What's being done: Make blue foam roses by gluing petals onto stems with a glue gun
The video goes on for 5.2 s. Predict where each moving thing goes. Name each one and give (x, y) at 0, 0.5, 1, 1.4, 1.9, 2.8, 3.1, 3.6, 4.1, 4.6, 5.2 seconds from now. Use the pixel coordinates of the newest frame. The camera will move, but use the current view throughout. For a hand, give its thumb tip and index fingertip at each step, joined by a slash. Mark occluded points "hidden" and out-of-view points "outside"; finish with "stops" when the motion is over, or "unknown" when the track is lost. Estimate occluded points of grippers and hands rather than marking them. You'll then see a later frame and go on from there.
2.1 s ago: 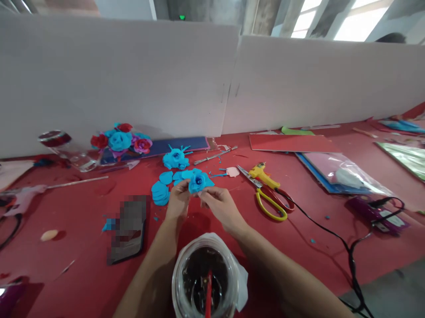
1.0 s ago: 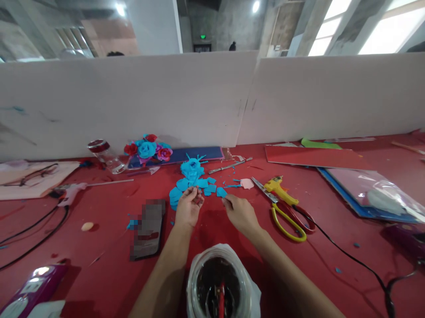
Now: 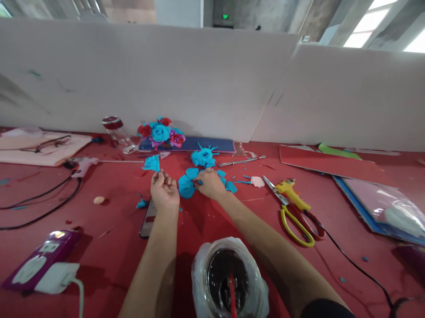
blue foam rose on a stem: (152, 163) (156, 163) (176, 162) (190, 179) (192, 179) (192, 180) (192, 180) (190, 173) (191, 180) (190, 185) (189, 184)
blue foam petal: hidden (192, 172) (196, 171) (220, 183) (226, 188) (227, 189) (227, 188) (213, 181) (225, 195) stops
left hand: (164, 170)/(161, 173) (167, 169)/(164, 173) (185, 170)/(183, 174) (219, 183)/(216, 178) (225, 186)/(221, 182) (227, 189)/(221, 185) (226, 188)/(219, 185) (213, 182)/(207, 181) (226, 190)/(222, 189) (230, 196)/(223, 194) (229, 194)/(221, 191)
right hand: (197, 184)/(193, 183) (190, 175)/(188, 175) (200, 171)/(201, 173) (222, 186)/(220, 189) (235, 189)/(231, 192) (236, 189)/(234, 189) (234, 191)/(234, 185) (238, 187)/(236, 188) (232, 190)/(230, 193) stops

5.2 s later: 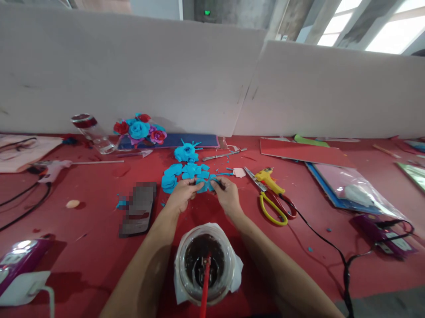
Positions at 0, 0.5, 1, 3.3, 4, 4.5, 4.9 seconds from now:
blue foam petal: (207, 185) (212, 182) (211, 183) (206, 183) (208, 183) (203, 192) (203, 194)
scissors with yellow and red handles: (267, 195) (268, 195) (273, 191) (255, 215) stops
yellow glue gun: (268, 180) (268, 180) (268, 180) (268, 180) (266, 177) (272, 177) (263, 169)
right hand: (210, 181)/(209, 184) (279, 208)/(274, 202) (268, 200)/(267, 190) (258, 215)/(256, 209) (274, 185)/(276, 180) (273, 182)/(277, 181) (259, 175)/(260, 180)

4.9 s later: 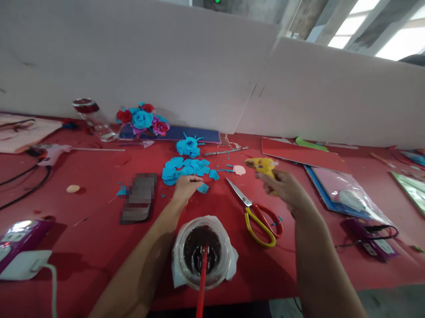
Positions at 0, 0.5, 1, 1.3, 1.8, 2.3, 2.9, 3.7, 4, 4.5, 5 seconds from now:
blue foam rose on a stem: (172, 170) (171, 171) (171, 170) (171, 170) (172, 170) (172, 170) (172, 169) (193, 157) (193, 163) (194, 163) (202, 166)
blue foam petal: (203, 188) (203, 190) (204, 187) (204, 188) (205, 189) (205, 187) (209, 188) (223, 129) (226, 161) (221, 164) (216, 165)
yellow glue gun: (264, 168) (223, 187) (224, 186) (226, 184) (227, 183) (253, 176) (272, 184) stops
left hand: (203, 183)/(203, 181) (204, 184)/(203, 181) (202, 187)/(203, 182) (203, 187)/(203, 183) (203, 188)/(203, 183) (204, 187)/(203, 182) (208, 187)/(205, 177) (196, 168)/(199, 172) (197, 169)/(199, 170) (207, 172)/(207, 174) (213, 175)/(212, 177)
right hand: (260, 174)/(260, 179) (225, 190)/(227, 202) (225, 189)/(229, 202) (227, 186)/(230, 198) (228, 186)/(232, 198) (250, 180)/(253, 186) (212, 184)/(213, 184) (231, 133)/(226, 134) (233, 161)/(232, 162) (224, 162)/(223, 164) (220, 167)/(217, 166)

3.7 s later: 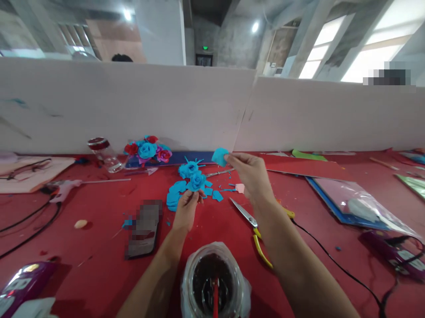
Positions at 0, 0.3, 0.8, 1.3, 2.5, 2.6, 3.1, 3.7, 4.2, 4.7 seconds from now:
blue foam rose on a stem: (196, 181) (196, 187) (197, 187) (204, 190) (205, 191) (205, 191) (207, 191) (206, 189) stops
blue foam petal: (220, 156) (227, 183) (222, 186) (217, 188) hidden hidden hidden hidden hidden hidden
left hand: (199, 192)/(202, 196) (200, 192)/(202, 193) (210, 195)/(210, 197) (216, 197)/(216, 199) (214, 198)/(214, 198) (214, 198)/(214, 198) (211, 199)/(213, 199) (209, 199)/(211, 200) (208, 200)/(211, 203) (207, 198)/(210, 197)
right hand: (227, 158)/(223, 159) (233, 182)/(232, 183) (225, 184)/(224, 186) (221, 189)/(218, 188) (219, 193)/(214, 191) (217, 195)/(213, 190) (213, 197)/(210, 191) (211, 199)/(211, 195) (213, 201)/(207, 198) (212, 200)/(206, 195)

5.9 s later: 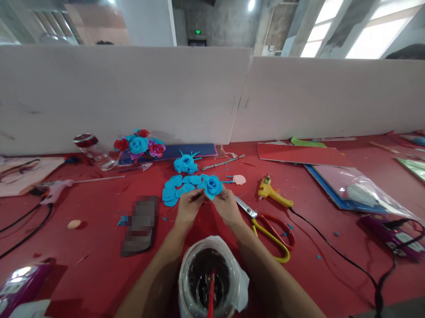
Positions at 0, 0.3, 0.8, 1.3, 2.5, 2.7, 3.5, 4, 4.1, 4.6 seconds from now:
blue foam rose on a stem: (212, 185) (212, 178) (201, 183) (202, 185) (199, 183) (198, 183) (201, 186) (192, 181) (194, 181) (198, 179)
left hand: (208, 195)/(209, 196) (204, 192)/(203, 186) (206, 193)/(204, 192) (201, 191)/(201, 191) (204, 192)/(203, 189) (203, 192)/(202, 189) (205, 194)/(205, 190) (199, 189)/(199, 191) (200, 188)/(200, 193) (203, 189)/(201, 193)
right hand: (207, 191)/(204, 191) (208, 188)/(206, 197) (202, 194)/(204, 203) (210, 188)/(209, 192) (216, 188)/(212, 188) (206, 193)/(204, 186) (204, 193)/(200, 190) (207, 192)/(204, 185) (206, 192)/(203, 187) (205, 192)/(203, 188)

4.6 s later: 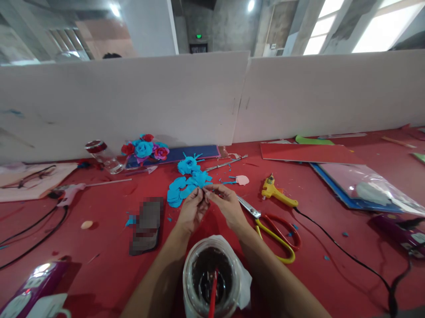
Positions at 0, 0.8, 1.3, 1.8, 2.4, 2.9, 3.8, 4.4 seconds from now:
blue foam rose on a stem: (200, 180) (196, 181) (195, 180) (202, 178) (206, 178) (208, 177) (208, 178) (198, 178)
yellow glue gun: (276, 192) (276, 192) (270, 189) (230, 189) (224, 193) (224, 192) (220, 196) (247, 180)
left hand: (205, 189)/(204, 193) (201, 189)/(197, 191) (200, 190)/(194, 189) (204, 189)/(201, 185) (207, 190)/(203, 186) (208, 190)/(204, 186) (207, 191)/(204, 186) (201, 190)/(198, 188)
right hand: (207, 193)/(205, 189) (274, 191)/(275, 183) (279, 195)/(280, 187) (238, 197)/(236, 194) (226, 204)/(227, 201) (226, 203)/(227, 198) (232, 202)/(229, 200) (250, 186)/(253, 183)

